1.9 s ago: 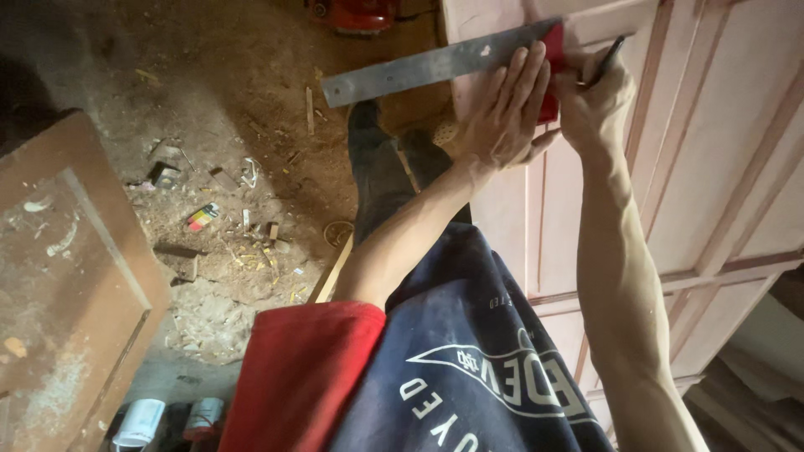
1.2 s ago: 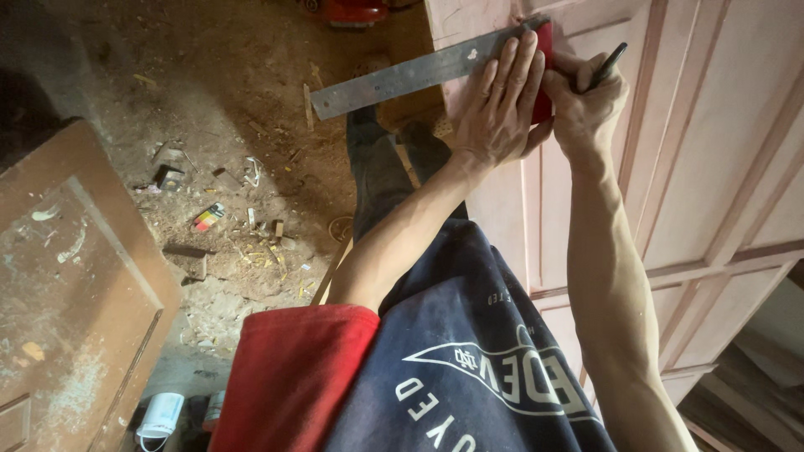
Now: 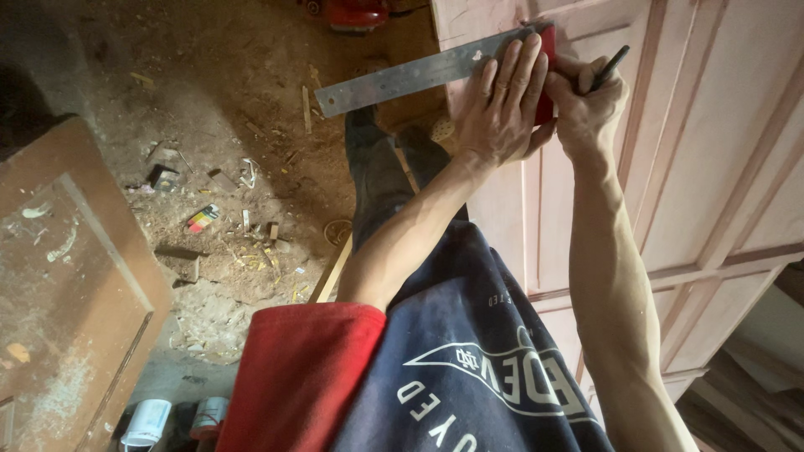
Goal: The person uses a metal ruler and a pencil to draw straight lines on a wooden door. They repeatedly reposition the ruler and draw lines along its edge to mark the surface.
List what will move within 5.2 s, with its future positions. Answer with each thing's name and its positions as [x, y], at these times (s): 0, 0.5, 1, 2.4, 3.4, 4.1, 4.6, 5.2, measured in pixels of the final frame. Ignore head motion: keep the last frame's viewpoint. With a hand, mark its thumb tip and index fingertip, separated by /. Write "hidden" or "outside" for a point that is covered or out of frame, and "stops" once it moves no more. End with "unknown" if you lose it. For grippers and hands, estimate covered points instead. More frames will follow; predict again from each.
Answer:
metal try square with red handle: [454, 65] [453, 64] [453, 64] [435, 70] [455, 58] [448, 42] [544, 119] [453, 118]
black pencil: [607, 70] [607, 70] [608, 70] [510, 40] [605, 93] [533, 110] [518, 221] [511, 205]
left hand: [559, 121]/[539, 56] [557, 118]/[537, 54] [561, 119]/[538, 54] [543, 128]/[536, 87] [562, 114]/[544, 49] [445, 116]/[451, 95] [375, 99]/[375, 86] [487, 172]/[464, 136]
right hand: [550, 77]/[556, 75] [549, 72]/[577, 88] [547, 76]/[553, 76] [507, 32]/[504, 31] [647, 70]/[609, 86] [511, 98]/[512, 106] [513, 194]/[519, 217] [466, 192]/[493, 213]

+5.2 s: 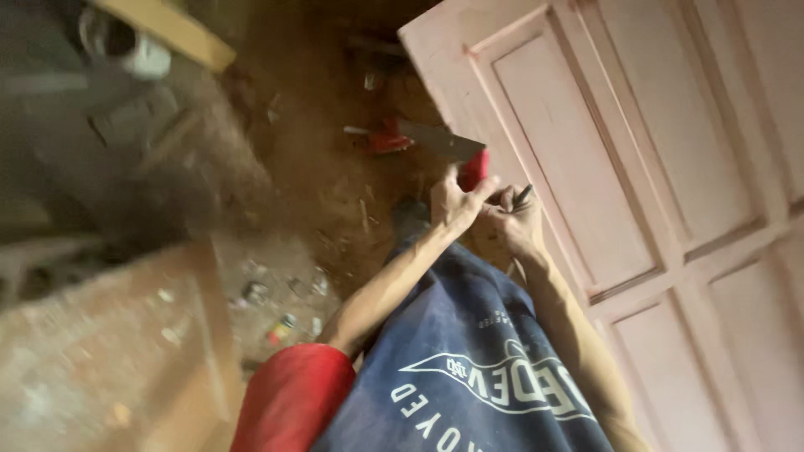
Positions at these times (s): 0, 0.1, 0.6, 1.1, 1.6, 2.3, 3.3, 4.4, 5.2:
metal try square with red handle: [455, 149] [452, 161] [461, 119] [483, 104] [486, 103] [487, 102] [493, 95] [490, 95] [486, 94]
black pencil: [520, 200] [519, 196] [522, 117] [517, 105] [519, 102] [520, 104] [480, 59] [528, 59] [521, 59]
left hand: [492, 180]/[470, 166] [471, 174]/[453, 165] [504, 143]/[481, 120] [526, 127]/[491, 110] [526, 130]/[494, 111] [527, 132]/[495, 113] [540, 113]/[504, 99] [544, 121]/[500, 103] [531, 118]/[496, 101]
right hand: [480, 200]/[507, 210] [481, 205]/[509, 211] [498, 131]/[506, 125] [505, 110]/[518, 108] [509, 112]/[520, 114] [510, 115]/[518, 115] [480, 74]/[493, 65] [520, 93]/[528, 80] [517, 94]/[523, 80]

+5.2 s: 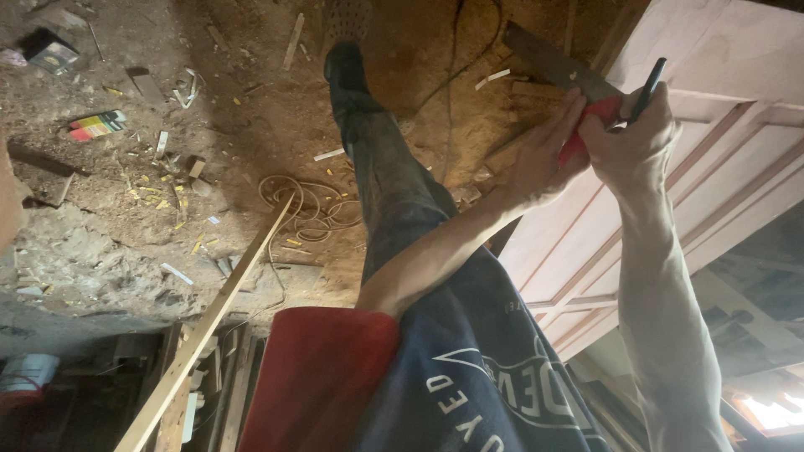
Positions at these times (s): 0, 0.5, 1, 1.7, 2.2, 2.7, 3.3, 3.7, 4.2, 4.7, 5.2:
metal try square with red handle: [578, 80] [576, 81] [571, 83] [571, 73] [578, 73] [428, 103] [441, 143] [449, 235] [421, 234] stops
black pencil: [647, 90] [641, 93] [632, 95] [614, 12] [652, 68] [534, 206] [353, 220] [297, 246] [358, 235] [371, 235] [383, 228]
left hand: [591, 153]/[577, 97] [589, 155]/[575, 98] [585, 151]/[571, 97] [592, 139]/[574, 83] [579, 136]/[566, 92] [421, 117]/[416, 102] [431, 133]/[439, 128] [445, 229]/[455, 230] [421, 226]/[431, 228] stops
right hand: [603, 117]/[625, 114] [602, 120]/[624, 122] [596, 117]/[617, 120] [602, 39]/[613, 50] [697, 40]/[680, 68] [541, 199]/[520, 197] [364, 221]/[356, 209] [307, 247]/[305, 238] [359, 240]/[367, 233] [366, 241]/[375, 235] [375, 232]/[384, 228]

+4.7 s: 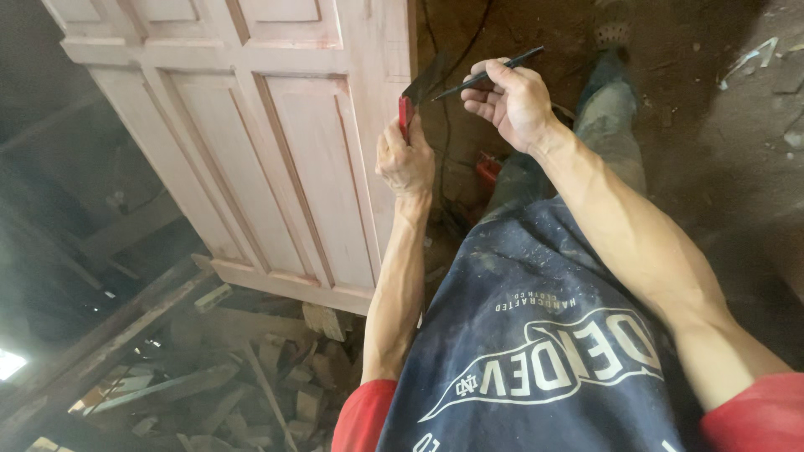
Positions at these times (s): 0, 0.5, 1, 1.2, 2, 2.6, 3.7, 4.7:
metal try square with red handle: [413, 95] [415, 101] [410, 101] [413, 97] [411, 93] [409, 89] [405, 69] [405, 63]
black pencil: [486, 74] [469, 61] [472, 57] [486, 50] [481, 65] [474, 52] [482, 47] [481, 35]
left hand: [415, 115]/[402, 118] [416, 118]/[404, 122] [415, 119]/[404, 124] [416, 118]/[403, 121] [414, 115]/[398, 118] [412, 113]/[398, 116] [409, 90]/[393, 91] [409, 87]/[394, 90]
right hand: [495, 61]/[479, 70] [482, 48]/[467, 57] [472, 46]/[462, 58] [487, 36]/[477, 50] [491, 47]/[478, 61] [472, 39]/[459, 48] [496, 29]/[481, 42] [495, 15]/[481, 30]

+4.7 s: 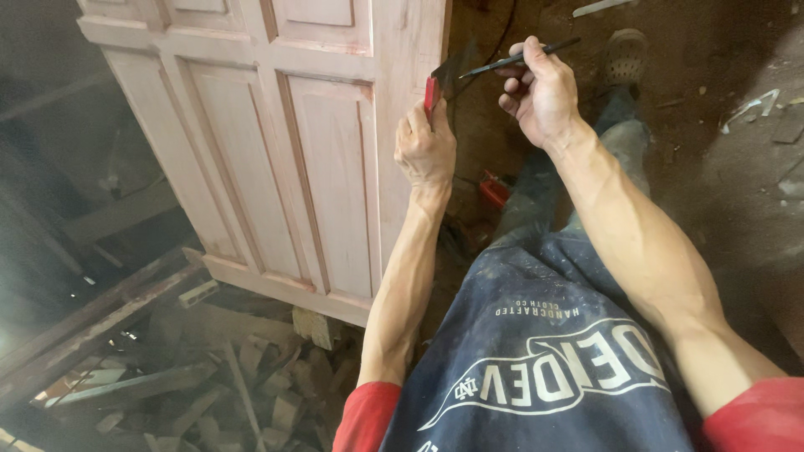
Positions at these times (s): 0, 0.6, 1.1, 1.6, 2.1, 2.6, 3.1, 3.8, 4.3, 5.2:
black pencil: [519, 58] [514, 48] [508, 27] [525, 26] [543, 43] [535, 43] [519, 33] [512, 37] [506, 35] [503, 39]
left hand: [441, 101]/[426, 103] [445, 95]/[429, 97] [447, 94]/[432, 96] [449, 92]/[435, 94] [448, 87]/[430, 88] stops
right hand: [537, 40]/[519, 52] [531, 31]/[514, 43] [516, 14]/[501, 30] [531, 8]/[516, 27] [548, 24]/[535, 39] [537, 26]/[526, 42] [530, 14]/[516, 28] [525, 17]/[511, 30] [523, 17]/[507, 29] [519, 21]/[505, 29]

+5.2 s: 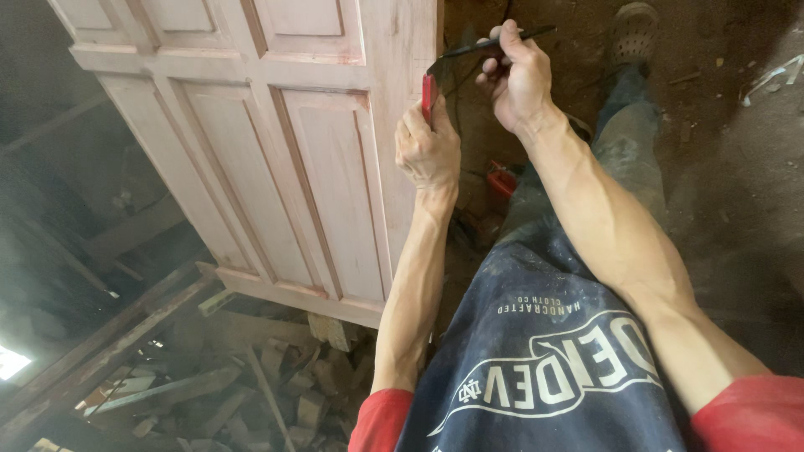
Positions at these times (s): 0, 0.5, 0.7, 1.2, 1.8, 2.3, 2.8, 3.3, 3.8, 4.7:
metal try square with red handle: [433, 75] [431, 82] [436, 123] [415, 191] hidden hidden hidden hidden hidden hidden
black pencil: [499, 43] [513, 55] [556, 65] [691, 90] hidden hidden hidden hidden hidden hidden
left hand: [440, 98]/[424, 107] [438, 104]/[424, 113] [435, 148]/[420, 157] [402, 218]/[390, 214] unknown
right hand: [514, 23]/[500, 32] [529, 39]/[511, 47] [586, 42]/[572, 55] [723, 66]/[710, 81] unknown

